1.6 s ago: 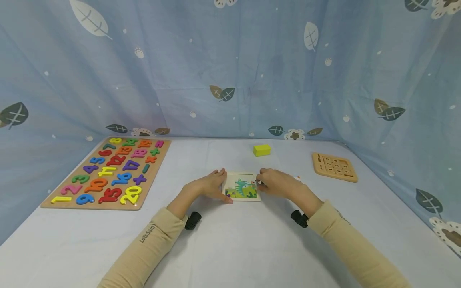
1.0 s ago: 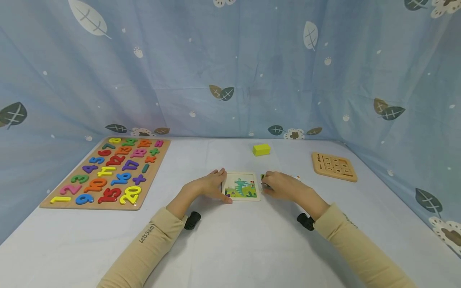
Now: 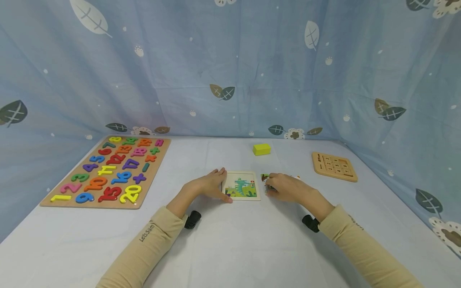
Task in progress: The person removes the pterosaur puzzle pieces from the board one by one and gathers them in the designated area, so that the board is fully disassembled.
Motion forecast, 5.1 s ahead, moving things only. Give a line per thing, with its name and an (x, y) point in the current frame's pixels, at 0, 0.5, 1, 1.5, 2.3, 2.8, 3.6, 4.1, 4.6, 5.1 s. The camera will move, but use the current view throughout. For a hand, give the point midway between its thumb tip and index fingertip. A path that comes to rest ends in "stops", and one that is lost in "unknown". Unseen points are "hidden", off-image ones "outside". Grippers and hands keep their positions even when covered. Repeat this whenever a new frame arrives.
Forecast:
right hand: (267, 194) (265, 194) (265, 193) (261, 192) (249, 188) (240, 188) (233, 187) stops

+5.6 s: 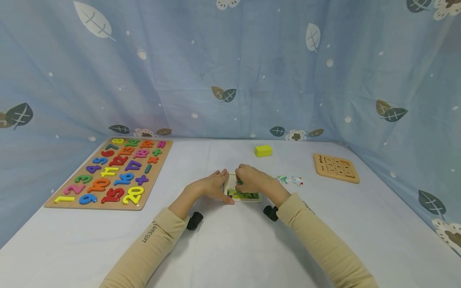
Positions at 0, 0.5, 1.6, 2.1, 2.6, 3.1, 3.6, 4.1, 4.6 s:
teal pterosaur body puzzle piece: (240, 182) (241, 182) (244, 180) (243, 180) (244, 179) (245, 179) (251, 181) (260, 182) (270, 183)
right hand: (237, 187) (235, 187) (236, 185) (236, 185) (236, 185) (238, 183) (244, 187) (254, 189) (263, 190)

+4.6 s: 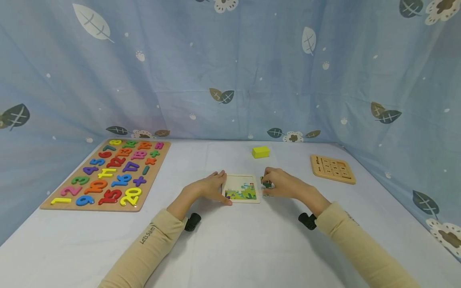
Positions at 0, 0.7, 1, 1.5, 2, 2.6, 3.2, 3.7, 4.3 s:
teal pterosaur body puzzle piece: (267, 184) (279, 187) (282, 188) (284, 191) (285, 191) (284, 192) hidden hidden hidden
right hand: (261, 190) (273, 194) (276, 196) (279, 198) (278, 197) (278, 195) (267, 192) (252, 192) (245, 191)

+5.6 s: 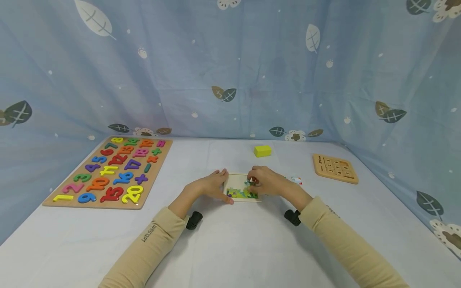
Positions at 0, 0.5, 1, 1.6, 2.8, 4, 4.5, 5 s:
teal and red patterned puzzle piece: (251, 182) (259, 182) (271, 182) (281, 184) (299, 188) (300, 191) stops
right hand: (247, 188) (255, 187) (266, 188) (276, 189) (294, 193) (297, 196) (292, 192) (281, 191)

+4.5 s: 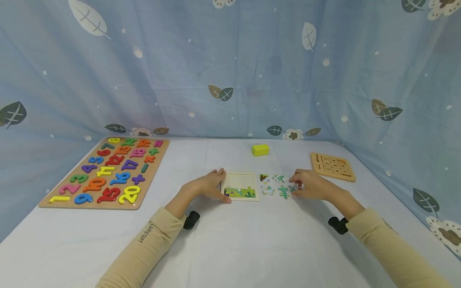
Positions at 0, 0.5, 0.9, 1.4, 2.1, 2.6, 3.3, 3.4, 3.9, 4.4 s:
right hand: (289, 190) (279, 190) (270, 188) (254, 188) (231, 191) (229, 195) stops

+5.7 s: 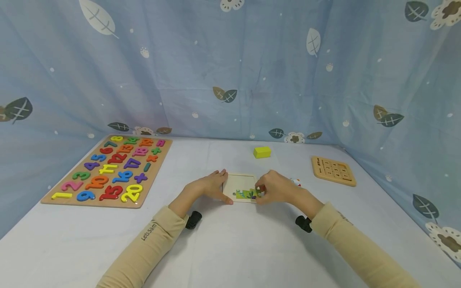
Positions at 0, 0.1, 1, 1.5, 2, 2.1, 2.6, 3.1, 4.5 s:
green puzzle piece with purple patch: (259, 191) (261, 193) (275, 202) (274, 205) stops
right hand: (256, 198) (258, 199) (279, 209) (278, 211) (271, 208) (268, 206) (250, 199) (237, 197) (240, 198)

